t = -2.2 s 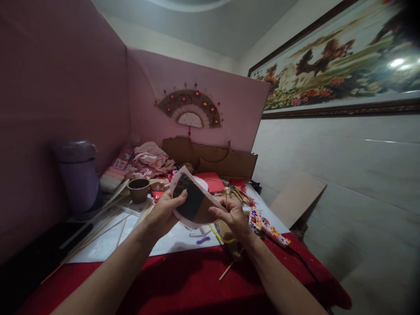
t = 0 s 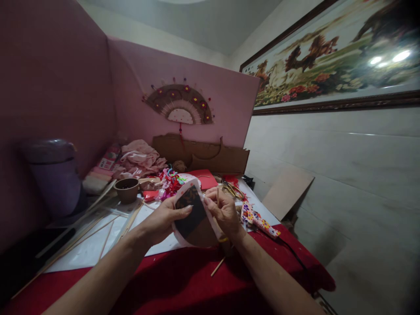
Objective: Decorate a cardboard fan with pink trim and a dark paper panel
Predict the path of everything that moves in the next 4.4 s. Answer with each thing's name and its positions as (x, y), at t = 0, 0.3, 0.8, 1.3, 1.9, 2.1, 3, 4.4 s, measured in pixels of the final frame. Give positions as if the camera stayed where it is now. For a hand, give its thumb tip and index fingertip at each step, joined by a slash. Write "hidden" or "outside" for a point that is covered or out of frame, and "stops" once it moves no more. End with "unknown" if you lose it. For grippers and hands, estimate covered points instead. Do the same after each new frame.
cardboard fan piece with pink trim and dark panel: (196, 215) (194, 216) (194, 217) (194, 220) (195, 221) (197, 224) (195, 228) (181, 179)
short wooden stick: (218, 197) (215, 196) (205, 203) (199, 215) hidden hidden (196, 222) (218, 184)
left hand: (195, 209)/(200, 195) (195, 210)/(200, 195) (197, 209)/(198, 187) (196, 208)/(193, 184) (198, 212)/(203, 197) (200, 216)/(207, 203) (199, 214)/(204, 203) (180, 188)/(186, 168)
right hand: (207, 198)/(207, 205) (207, 198)/(204, 205) (202, 203)/(201, 208) (203, 205)/(198, 210) (205, 197)/(203, 203) (205, 192)/(205, 202) (205, 204)/(196, 195) (202, 194)/(208, 198)

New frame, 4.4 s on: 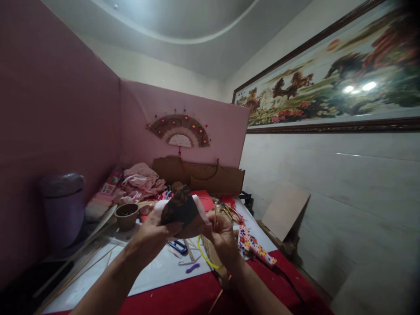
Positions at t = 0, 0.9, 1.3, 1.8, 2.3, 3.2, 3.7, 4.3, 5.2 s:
cardboard fan piece with pink trim and dark panel: (182, 213) (190, 195) (186, 196) (168, 189) (163, 193) (164, 190) stops
short wooden stick: (215, 215) (237, 204) (223, 197) (206, 209) (201, 214) (201, 211) (203, 210) (203, 210) (198, 210)
right hand: (201, 226)/(206, 229) (212, 205)/(216, 209) (201, 200)/(206, 206) (202, 208)/(199, 211) (186, 221)/(189, 216) (186, 216)/(191, 223) (185, 217)/(189, 220) (186, 215)/(187, 226) (184, 211)/(184, 225)

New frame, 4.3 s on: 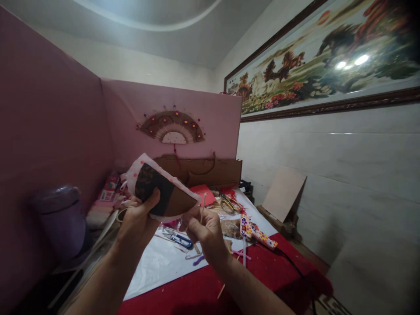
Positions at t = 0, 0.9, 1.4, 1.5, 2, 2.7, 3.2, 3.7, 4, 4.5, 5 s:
cardboard fan piece with pink trim and dark panel: (160, 190) (159, 192) (153, 193) (156, 193) (165, 202) (170, 204) (172, 205) (173, 207) (172, 207) (173, 207) (164, 201)
short wooden stick: (202, 208) (198, 208) (213, 204) (213, 204) (212, 211) (215, 217) (217, 220) (218, 223) (217, 221) stops
left hand: (160, 188)/(159, 181) (166, 195)/(163, 193) (152, 190)/(151, 177) (154, 191)/(153, 177) (163, 199)/(158, 181) (167, 199)/(166, 185) (171, 201)/(166, 185) (172, 201)/(168, 187) (171, 201)/(167, 186) (175, 205)/(171, 189) (167, 201)/(160, 185)
right hand: (186, 215)/(188, 225) (184, 212)/(185, 225) (201, 210)/(199, 219) (197, 209)/(195, 217) (192, 216)/(200, 228) (196, 218)/(202, 232) (198, 222)/(201, 234) (198, 225)/(201, 234) (199, 223)/(203, 235) (198, 221)/(201, 231) (207, 223)/(205, 235)

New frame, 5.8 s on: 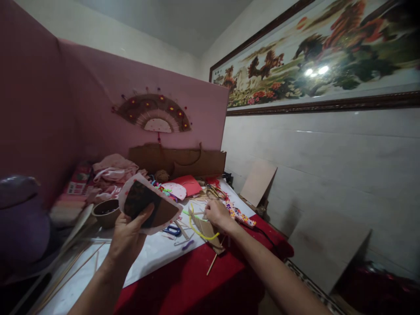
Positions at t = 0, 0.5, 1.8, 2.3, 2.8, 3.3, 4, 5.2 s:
cardboard fan piece with pink trim and dark panel: (148, 205) (151, 207) (202, 202) (176, 194) (169, 201) (186, 217) (187, 219) (162, 199)
floral-patterned hot glue gun: (238, 214) (235, 213) (245, 198) (221, 193) (210, 200) (210, 200) (212, 200) (209, 224)
short wooden stick: (199, 214) hidden hidden hidden (202, 201) (204, 200) (204, 199) hidden
left hand: (153, 203)/(146, 196) (158, 208)/(150, 198) (207, 199)/(200, 194) (183, 192)/(175, 188) (170, 201)/(169, 194) (189, 216)/(192, 207) (191, 216)/(193, 205) (163, 198)/(159, 182)
right hand: (206, 211)/(204, 213) (238, 221)/(235, 209) (242, 206)/(242, 202) (217, 200)/(214, 201) (206, 201)/(202, 203) (209, 199)/(203, 204) (210, 200)/(203, 200) (203, 242)/(203, 246)

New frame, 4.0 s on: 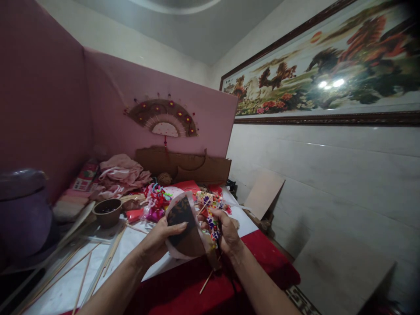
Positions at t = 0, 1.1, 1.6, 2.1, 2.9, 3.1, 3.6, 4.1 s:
cardboard fan piece with pink trim and dark panel: (184, 227) (161, 203) (166, 205) (171, 212) (175, 215) stops
floral-patterned hot glue gun: (212, 210) (207, 238) hidden hidden (204, 222) stops
left hand: (189, 224)/(192, 213) (162, 203)/(160, 186) (169, 205)/(168, 194) (176, 208)/(175, 202) (182, 214)/(181, 208) stops
right hand: (211, 209)/(204, 209) (199, 255)/(198, 259) unknown

